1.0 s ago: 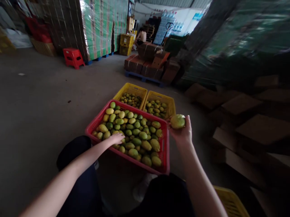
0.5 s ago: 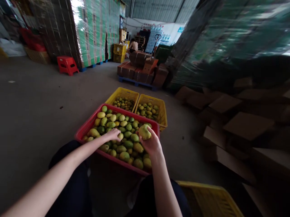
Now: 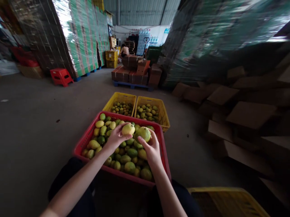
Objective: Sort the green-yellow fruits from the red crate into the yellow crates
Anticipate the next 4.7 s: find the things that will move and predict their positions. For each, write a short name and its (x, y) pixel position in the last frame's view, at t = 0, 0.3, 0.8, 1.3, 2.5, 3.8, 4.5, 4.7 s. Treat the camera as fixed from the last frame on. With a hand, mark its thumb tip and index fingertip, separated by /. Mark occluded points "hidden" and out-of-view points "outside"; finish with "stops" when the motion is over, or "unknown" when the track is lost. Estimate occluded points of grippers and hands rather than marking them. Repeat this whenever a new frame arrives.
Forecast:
large round yellow-green fruit: (143, 134) (150, 134) (145, 135) (144, 135) (144, 131) (139, 138) stops
small yellow fruit: (128, 130) (129, 128) (129, 132) (128, 132) (128, 130) (120, 131) stops
left hand: (133, 135)/(129, 124) (134, 136)/(131, 122) (133, 142)/(132, 129) (134, 137)/(131, 125) (130, 138)/(127, 124) (121, 123)/(123, 125) (120, 123)/(123, 126) (117, 124)/(123, 124)
right hand: (138, 136)/(143, 129) (139, 139)/(151, 126) (136, 141)/(147, 129) (138, 137)/(146, 126) (138, 137)/(148, 126) (141, 128)/(139, 129) stops

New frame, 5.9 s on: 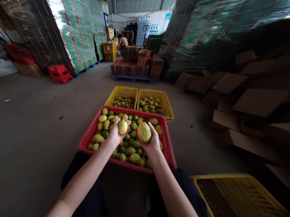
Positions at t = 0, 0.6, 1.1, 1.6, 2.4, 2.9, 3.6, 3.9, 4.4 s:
large round yellow-green fruit: (144, 133) (144, 132) (145, 128) (144, 128) (145, 125) (144, 125) (143, 127) (144, 124) (148, 131)
small yellow fruit: (123, 127) (124, 126) (125, 122) (124, 120) (133, 125) (131, 125) (131, 123) (129, 119) (123, 124)
left hand: (120, 118)/(123, 119) (121, 121)/(127, 119) (122, 119)/(129, 119) (121, 117)/(128, 117) (135, 129)/(136, 119) (135, 131)/(134, 121) (129, 118)/(131, 121) (127, 119)/(129, 113) (122, 114)/(128, 121)
right hand: (147, 123)/(144, 124) (146, 124)/(140, 125) (149, 125)/(143, 123) (146, 122)/(146, 122) (142, 128)/(148, 119) (141, 130)/(144, 120) (146, 121)/(139, 124) (149, 124)/(148, 120) (153, 120)/(145, 123)

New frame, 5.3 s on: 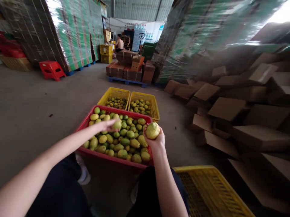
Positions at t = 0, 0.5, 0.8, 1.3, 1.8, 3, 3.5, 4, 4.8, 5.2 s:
large round yellow-green fruit: (153, 131) (132, 139) hidden hidden hidden hidden hidden hidden hidden hidden
large pear-shaped yellow fruit: hidden hidden hidden hidden (110, 131) (135, 130) (136, 122) (133, 125) (132, 125) (131, 127)
small green fruit: hidden hidden hidden hidden hidden (118, 118) (119, 119) (120, 121) (118, 120) (121, 124)
left hand: (117, 119)/(119, 125) (102, 139)/(103, 141) (98, 142)/(97, 140) (97, 147)/(96, 139) (113, 130)/(111, 128) (118, 117)/(119, 120) (121, 127)/(118, 114) (123, 129)/(121, 116) (121, 122)/(119, 118) (122, 117)/(124, 125)
right hand: (155, 126)/(152, 123) (134, 133)/(130, 134) unknown

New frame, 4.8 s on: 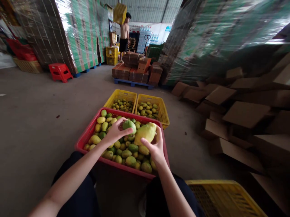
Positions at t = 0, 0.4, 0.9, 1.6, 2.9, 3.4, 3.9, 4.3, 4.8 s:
large pear-shaped yellow fruit: (145, 134) (143, 135) (144, 133) (140, 132) (140, 137) (143, 137) (142, 137) (142, 148) (140, 133)
small green fruit: (129, 127) (132, 131) (131, 126) (129, 127) (124, 131) (126, 130) (128, 134) (125, 138) (121, 127)
left hand: (133, 129)/(130, 125) (133, 123)/(135, 132) (135, 132)/(130, 119) (129, 124)/(130, 121) (123, 121)/(127, 124) (124, 120)/(129, 122) (128, 120)/(132, 129) (127, 125)/(129, 137) (119, 121)/(123, 120)
right hand: (140, 136)/(150, 125) (145, 128)/(142, 129) (137, 134)/(146, 127) (138, 133)/(140, 129) (144, 128)/(141, 130) (146, 130)/(142, 129) (146, 128)/(141, 129) (145, 139)/(136, 141) (144, 128)/(141, 128)

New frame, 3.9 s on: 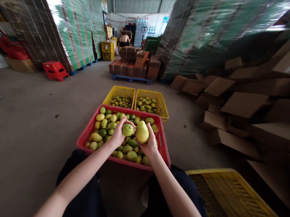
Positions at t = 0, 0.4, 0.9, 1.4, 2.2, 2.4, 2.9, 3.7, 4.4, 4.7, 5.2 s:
large pear-shaped yellow fruit: (142, 132) (142, 143) (140, 128) (141, 130) (147, 126) (146, 127) (141, 124) (142, 132) (147, 132) (145, 131) (142, 131)
small green fruit: (128, 130) (125, 134) (121, 123) (125, 124) (131, 126) (132, 126) (128, 118) (124, 124) (121, 122) (126, 126) (126, 127)
left hand: (128, 116)/(131, 125) (126, 121)/(129, 133) (118, 118)/(122, 116) (121, 120)/(128, 120) (136, 133)/(130, 121) (136, 134)/(131, 123) (128, 117)/(127, 112) (123, 116)/(126, 118) (118, 116)/(123, 118) (124, 119)/(128, 118) (125, 118)/(128, 119)
right hand: (146, 123)/(141, 124) (145, 134)/(136, 136) (144, 123)/(140, 123) (144, 124)/(140, 125) (140, 131)/(153, 130) (139, 132)/(153, 132) (143, 125)/(145, 123) (146, 123)/(142, 125) (150, 127)/(145, 125) (150, 124)/(147, 124) (146, 123)/(144, 124)

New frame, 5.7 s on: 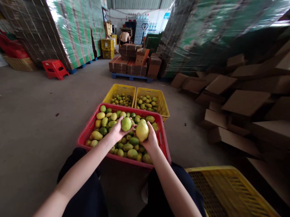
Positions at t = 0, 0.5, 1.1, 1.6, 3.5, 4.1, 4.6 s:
large pear-shaped yellow fruit: (142, 130) (143, 127) (150, 121) (148, 122) hidden hidden hidden
small green fruit: (126, 124) (128, 121) (128, 115) (132, 119) hidden hidden hidden
left hand: (124, 117)/(129, 116) (125, 115)/(134, 120) (131, 121)/(126, 109) (135, 126)/(133, 113) (112, 142)/(109, 139) stops
right hand: (146, 122)/(142, 123) (147, 123)/(141, 123) (143, 124)/(154, 118) (141, 126)/(152, 117) (156, 113)/(158, 114) (147, 121)/(155, 118) (146, 116)/(150, 117)

